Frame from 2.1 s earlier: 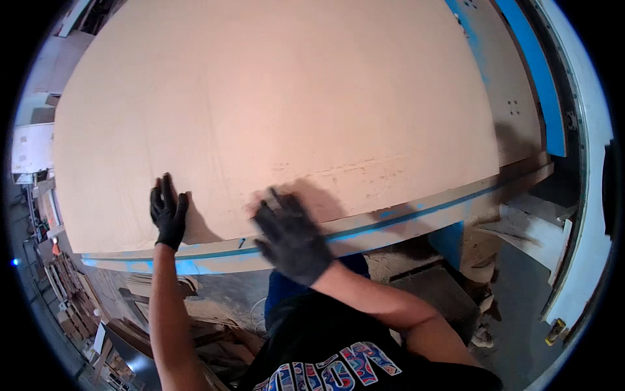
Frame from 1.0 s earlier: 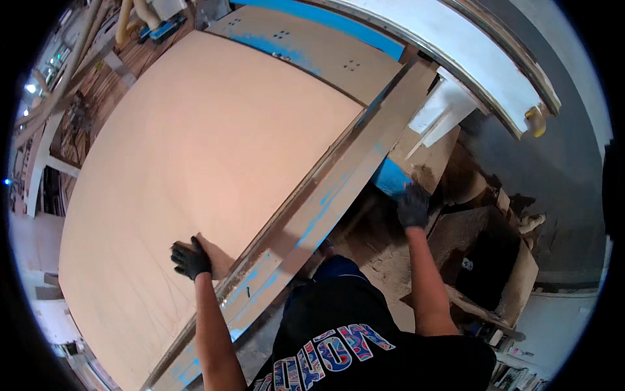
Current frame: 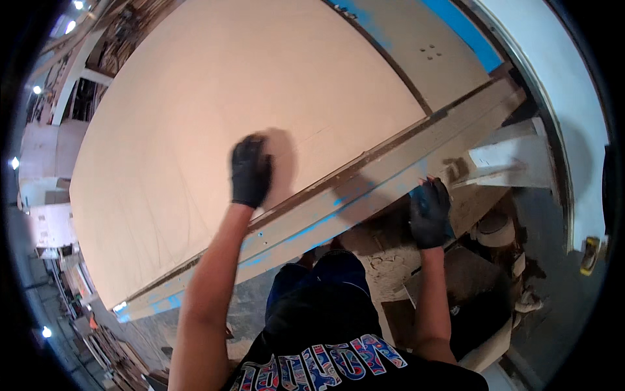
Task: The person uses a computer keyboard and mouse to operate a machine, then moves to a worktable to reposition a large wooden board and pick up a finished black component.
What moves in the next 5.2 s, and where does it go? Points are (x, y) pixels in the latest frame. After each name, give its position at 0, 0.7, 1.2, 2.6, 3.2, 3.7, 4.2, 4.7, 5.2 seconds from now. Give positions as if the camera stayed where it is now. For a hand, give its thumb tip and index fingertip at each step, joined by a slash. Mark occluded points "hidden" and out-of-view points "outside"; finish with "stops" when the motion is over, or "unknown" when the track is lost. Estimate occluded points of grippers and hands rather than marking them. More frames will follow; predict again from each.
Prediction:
left hand: (268, 161)/(266, 142) (195, 206)/(180, 196) (197, 205)/(182, 196) (197, 204)/(182, 195) (197, 203)/(182, 195) (198, 203)/(182, 195) (199, 207)/(183, 199) (221, 201)/(200, 191) (228, 270)/(223, 260)
right hand: (417, 196)/(421, 180) (332, 158)/(331, 131) (329, 160)/(332, 133) (294, 179)/(295, 153) (297, 184)/(302, 157) (297, 180)/(302, 155) (304, 150)/(304, 140) (262, 218)/(248, 193) (265, 186)/(266, 168)

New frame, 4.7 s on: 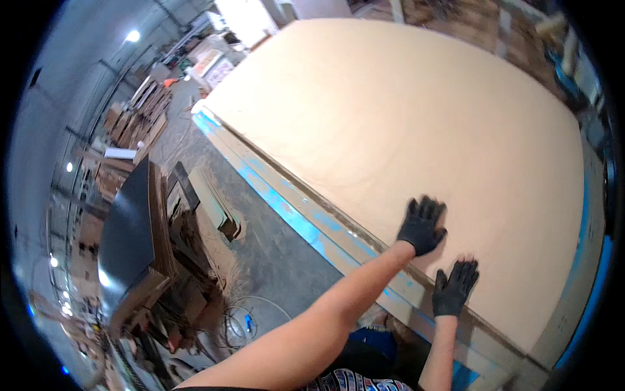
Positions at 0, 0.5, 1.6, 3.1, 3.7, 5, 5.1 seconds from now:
large black wood-grain panel: (127, 235) (127, 235) (127, 235) (124, 218) (118, 182) (151, 149) (157, 143)
left hand: (443, 230)/(442, 204) (367, 255)/(373, 244) (193, 230)/(193, 230) (174, 183)/(175, 185) (157, 166)/(159, 166) (172, 95)/(171, 97) (176, 85)/(175, 86)
right hand: (445, 274)/(465, 256) (462, 260)/(475, 253) (228, 160)/(227, 156) (166, 147)/(165, 148) (150, 171)/(151, 174) (135, 164)/(136, 171) (134, 162)/(133, 170)

